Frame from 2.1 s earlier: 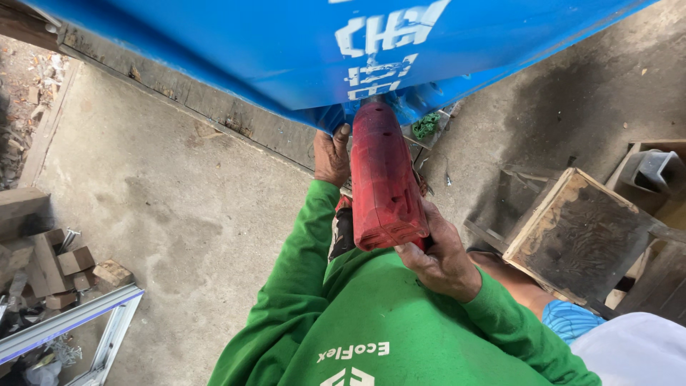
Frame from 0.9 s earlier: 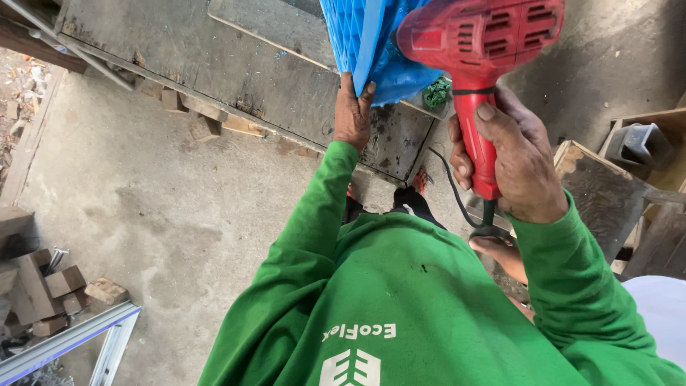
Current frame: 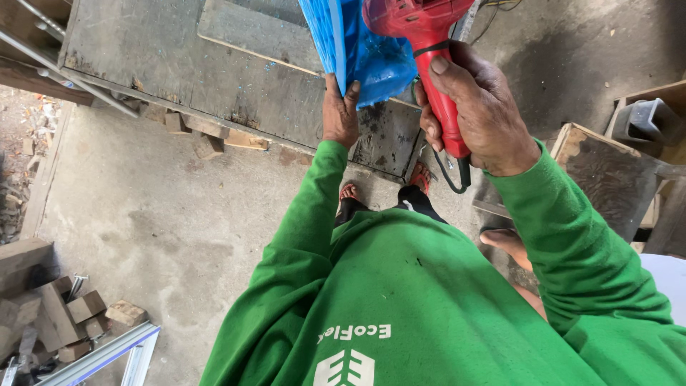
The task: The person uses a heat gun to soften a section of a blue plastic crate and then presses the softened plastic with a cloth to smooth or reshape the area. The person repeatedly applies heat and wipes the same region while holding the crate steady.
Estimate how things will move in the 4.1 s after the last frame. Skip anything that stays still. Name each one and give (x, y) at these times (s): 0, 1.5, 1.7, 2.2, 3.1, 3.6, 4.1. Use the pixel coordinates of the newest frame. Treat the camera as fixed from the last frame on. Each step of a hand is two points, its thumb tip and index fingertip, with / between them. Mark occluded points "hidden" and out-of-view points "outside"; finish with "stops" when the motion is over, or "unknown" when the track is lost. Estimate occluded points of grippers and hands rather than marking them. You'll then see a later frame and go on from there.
red heat gun: (429, 41) (436, 55) (436, 55) (436, 55) (443, 57) (444, 59) (450, 65)
right hand: (437, 65)/(421, 57) (448, 79)/(426, 68) (448, 78)/(428, 70) (448, 80)/(426, 61) (453, 88)/(433, 76) (457, 89)/(436, 74) (463, 108)/(443, 101)

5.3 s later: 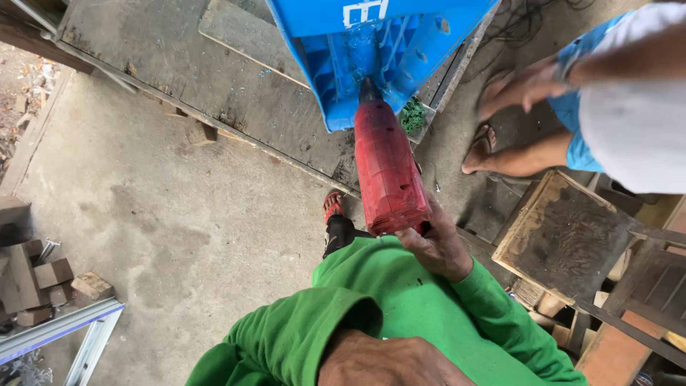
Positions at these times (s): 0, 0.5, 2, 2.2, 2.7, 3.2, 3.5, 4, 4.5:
red heat gun: (387, 163) (393, 154) (415, 130) (415, 123) (411, 112) (408, 108) (407, 107) (402, 103) (399, 98)
right hand: (398, 229)/(397, 194) (406, 219)/(405, 179) (422, 192)/(418, 191) (427, 188)/(417, 187) (424, 174)/(415, 169) (422, 167)/(417, 155) (421, 164)/(414, 155) (411, 153)/(405, 132) (404, 143)/(399, 119)

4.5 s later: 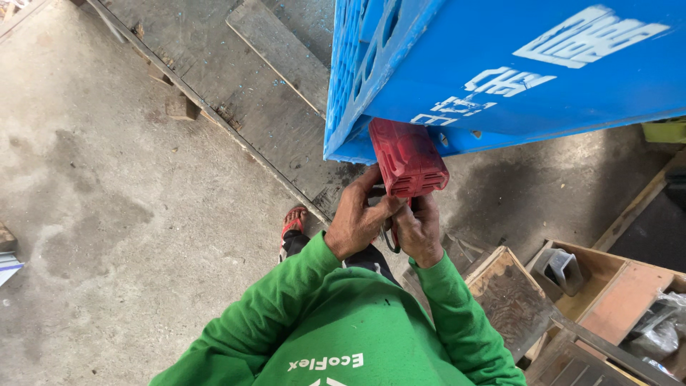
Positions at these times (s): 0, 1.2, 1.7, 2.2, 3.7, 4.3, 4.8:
red heat gun: (407, 160) (372, 209) (377, 196) (425, 185) (410, 175) stops
left hand: (400, 197)/(399, 168) (378, 275)/(381, 252) (379, 260)/(384, 242) (344, 159)/(323, 134) (342, 144)/(332, 122) stops
right hand: (398, 200)/(399, 175) (375, 274)/(383, 237) (373, 264)/(386, 223) (410, 244)/(411, 209) (403, 210)/(404, 178) stops

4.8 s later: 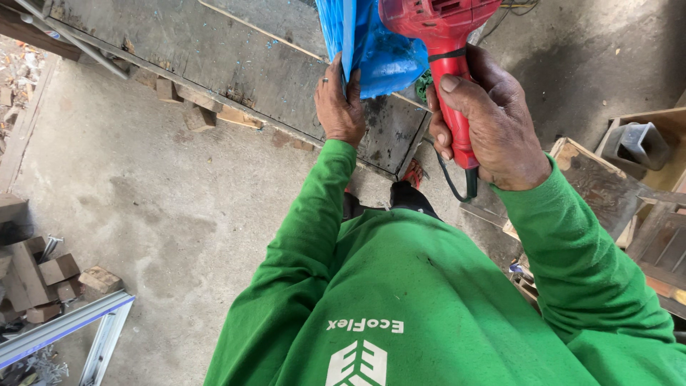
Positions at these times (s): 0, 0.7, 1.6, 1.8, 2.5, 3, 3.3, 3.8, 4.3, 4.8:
red heat gun: (445, 45) (449, 49) (456, 46) (459, 47) (462, 47) (461, 46) (456, 52) (397, 126) (390, 122) (396, 113)
left hand: (357, 74)/(339, 53) (357, 73)/(340, 53) (357, 73)/(341, 51) (358, 73)/(339, 52) (357, 73)/(339, 52) (357, 73)/(339, 52) (357, 73)/(338, 50) (353, 113)/(353, 94) (344, 130)/(392, 119) (350, 123)/(400, 111)
right hand: (449, 86)/(438, 54) (456, 89)/(441, 58) (466, 90)/(445, 53) (466, 92)/(447, 54) (471, 94)/(451, 61) (468, 93)/(448, 60) (461, 118)/(447, 90) (419, 195)/(424, 142) (420, 188)/(426, 133) (427, 179)/(430, 123)

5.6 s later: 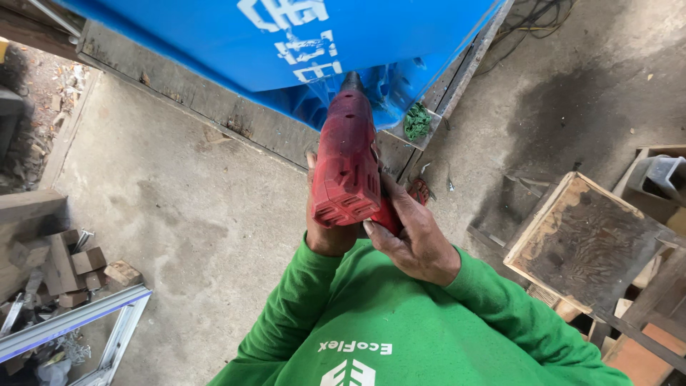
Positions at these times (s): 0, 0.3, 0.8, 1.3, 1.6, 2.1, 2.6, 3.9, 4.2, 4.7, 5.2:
red heat gun: (347, 155) (351, 153) (356, 147) (354, 150) (353, 155) (360, 155) (363, 155) (357, 178) (363, 176) (358, 166) (359, 156)
left hand: (307, 162)/(357, 146) (308, 154)/(358, 136) (312, 149)/(359, 131) (313, 149)/(357, 132) (329, 158)/(358, 137) (321, 156)/(364, 139) (325, 154)/(367, 143) (318, 186)/(357, 170) (323, 179)/(367, 167) (318, 172)/(362, 160) (316, 156)/(363, 141)
right hand: (371, 226)/(378, 169) (374, 217)/(379, 162) (379, 208)/(380, 152) (378, 207)/(383, 151) (379, 217)/(385, 159) (382, 220)/(387, 164) (380, 221)/(389, 167) (382, 243)/(385, 190) (387, 241)/(393, 187) (384, 231)/(388, 177) (381, 212)/(383, 158)

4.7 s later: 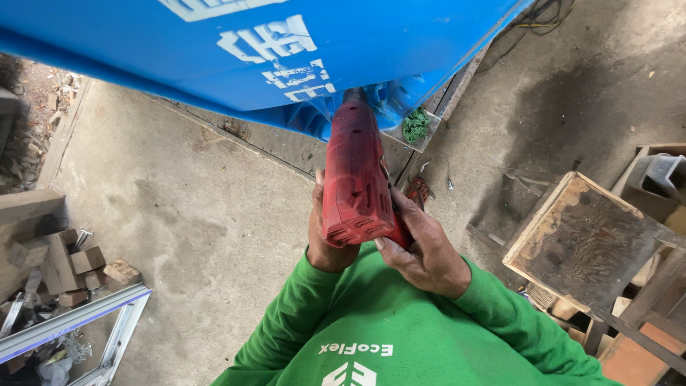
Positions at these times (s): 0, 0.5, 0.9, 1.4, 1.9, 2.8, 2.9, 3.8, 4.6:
red heat gun: (356, 174) (356, 164) (357, 163) (360, 157) (359, 165) (382, 183) (385, 183) (380, 174) (376, 171)
left hand: (315, 179)/(360, 166) (313, 163)/(360, 147) (312, 156)/(357, 138) (312, 147)/(359, 129) (316, 160)/(363, 145) (342, 186)/(383, 174) (344, 185)/(384, 173) (336, 182)/(381, 170) (331, 178)/(377, 166)
right hand: (381, 240)/(385, 185) (379, 221)/(381, 167) (380, 212)/(380, 160) (382, 203)/(378, 153) (384, 219)/(384, 165) (402, 249)/(402, 201) (403, 249)/(404, 201) (400, 242)/(400, 190) (396, 238)/(395, 185)

